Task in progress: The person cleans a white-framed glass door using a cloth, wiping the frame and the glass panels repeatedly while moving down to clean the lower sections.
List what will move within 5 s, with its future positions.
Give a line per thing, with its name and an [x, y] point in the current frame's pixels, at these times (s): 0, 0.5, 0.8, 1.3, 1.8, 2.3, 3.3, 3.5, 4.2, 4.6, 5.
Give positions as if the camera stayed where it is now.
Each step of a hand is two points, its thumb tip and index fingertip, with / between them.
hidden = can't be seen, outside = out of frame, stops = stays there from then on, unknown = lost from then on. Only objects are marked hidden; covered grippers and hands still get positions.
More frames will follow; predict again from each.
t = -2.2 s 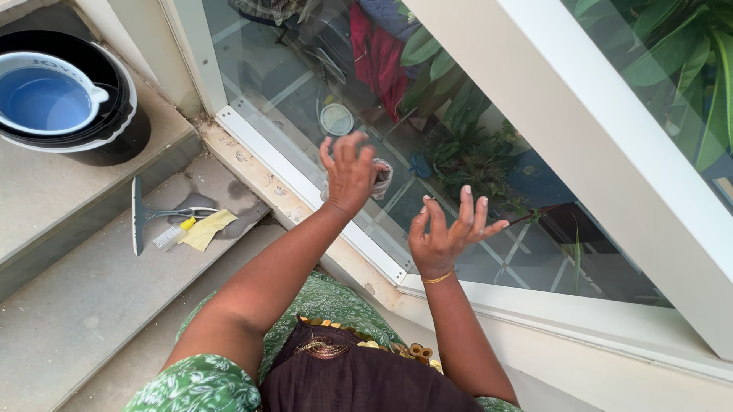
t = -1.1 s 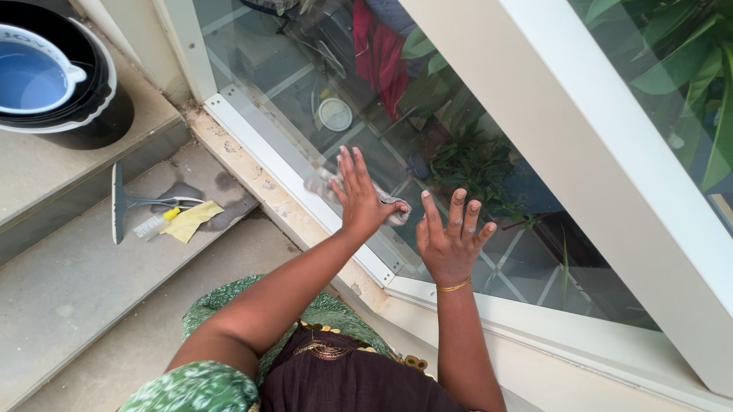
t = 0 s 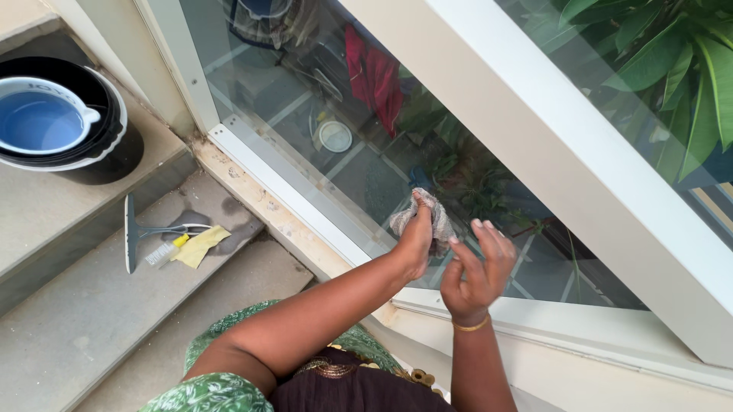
grey striped cloth: [421, 220] [367, 155] [401, 207] [362, 296] [448, 286] [459, 318] [518, 259] [521, 258] [512, 245] [485, 273] [452, 258]
left hand: [415, 189]/[439, 200] [427, 171]/[392, 146] [434, 225]/[433, 200] [380, 254]/[393, 249] [450, 284]/[466, 280] [463, 323]/[482, 323] [417, 240]/[439, 236] [407, 244]/[427, 238] [336, 217]/[353, 214] [323, 224]/[339, 219] [303, 231]/[317, 223]
right hand: [458, 249]/[449, 235] [536, 291]/[523, 284] [563, 298]/[551, 290] [523, 283]/[516, 275] [452, 285]/[455, 273] [442, 304]/[440, 287] [506, 255]/[568, 264] [521, 237]/[585, 266] [522, 233]/[587, 247] [483, 262]/[522, 276] [439, 242]/[478, 257]

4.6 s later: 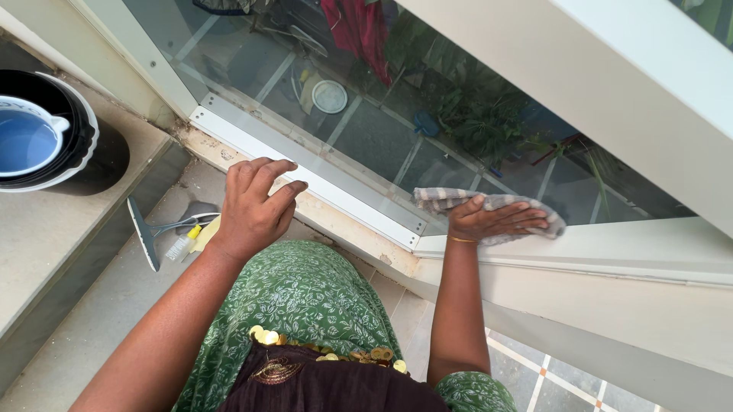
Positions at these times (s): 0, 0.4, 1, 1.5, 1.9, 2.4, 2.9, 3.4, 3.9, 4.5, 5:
grey striped cloth: [487, 211] [449, 203] [375, 184] [381, 180] [459, 170] [366, 186] [474, 185] [419, 126] [396, 214] [305, 121] [285, 118]
left hand: [290, 195]/[303, 186] [273, 206]/[283, 195] [246, 223]/[253, 208] [255, 231]/[263, 216] [258, 229]/[266, 213] [252, 228]/[260, 213] [267, 214]/[274, 200] [269, 214]/[277, 198] [257, 225]/[263, 209] [235, 227]/[238, 210] [210, 219]/[201, 203]
right hand: [483, 200]/[526, 205] [434, 189]/[476, 196] [355, 185]/[330, 170] [360, 183]/[336, 166] [456, 166]/[484, 151] [354, 193]/[333, 173] [487, 179]/[525, 172] [372, 120]/[387, 92] [369, 202]/[356, 190] [295, 128]/[274, 110] [267, 128]/[250, 100]

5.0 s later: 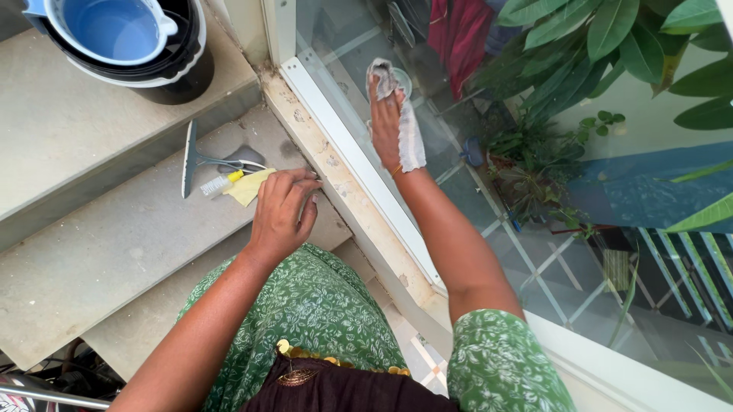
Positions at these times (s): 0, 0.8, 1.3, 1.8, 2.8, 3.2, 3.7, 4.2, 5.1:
grey striped cloth: [400, 114] [391, 201] [371, 220] [374, 209] [292, 110] [297, 122] [302, 107] [354, 182] [366, 234]
left hand: [311, 197]/[316, 181] [310, 208]/[315, 195] [305, 205]/[310, 191] [297, 209]/[301, 196] [286, 201]/[290, 184] [288, 200]/[291, 184] [292, 199]/[292, 183] [309, 208]/[313, 193] [331, 219]/[337, 197]
right hand: [376, 115]/[378, 81] [393, 204]/[392, 191] [380, 235]/[386, 213] [380, 200]/[386, 201] [318, 138]/[310, 123] [321, 148]/[321, 144] [333, 134]/[333, 119] [382, 213]/[383, 197] [399, 245]/[391, 235]

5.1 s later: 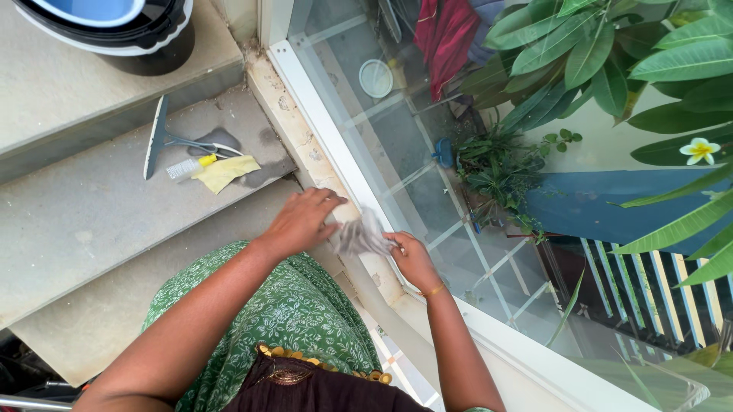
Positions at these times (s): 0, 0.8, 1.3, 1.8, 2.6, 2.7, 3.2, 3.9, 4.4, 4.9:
grey striped cloth: [362, 236] [433, 248] [506, 232] [471, 103] [411, 206] [420, 189] [517, 230] [436, 169] [408, 172] [460, 200]
left hand: [335, 222]/[342, 200] [422, 243]/[415, 218] [376, 219]/[373, 207] [347, 207]/[343, 195] [345, 204]/[341, 194] [349, 206]/[347, 195] [357, 210]/[357, 201] [353, 217]/[354, 207] [340, 213]/[339, 202] [351, 213]/[351, 201]
right hand: [394, 249]/[386, 238] [451, 250]/[460, 239] [470, 195]/[523, 200] [419, 84]/[449, 48] [394, 207]/[382, 179] [401, 194]/[395, 161] [483, 200]/[514, 179] [417, 176]/[418, 139] [390, 179]/[384, 150] [441, 202]/[449, 166]

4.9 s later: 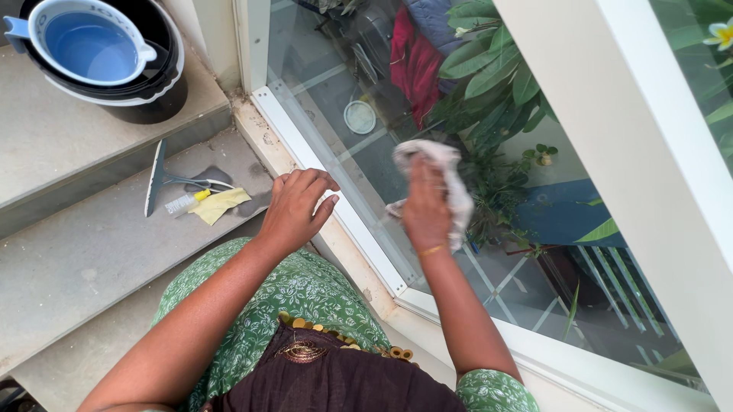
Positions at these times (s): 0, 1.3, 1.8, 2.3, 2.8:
grey striped cloth: [436, 192] [338, 209] [357, 242] [349, 301] [382, 252]
left hand: [334, 200]/[333, 190] [317, 198]/[314, 178] [367, 208]/[363, 199] [391, 289]/[405, 286] [372, 256]/[379, 212]
right hand: [421, 196]/[422, 163] [364, 205]/[356, 193] [397, 217]/[381, 213] [358, 264]/[366, 260] [406, 251]/[406, 247]

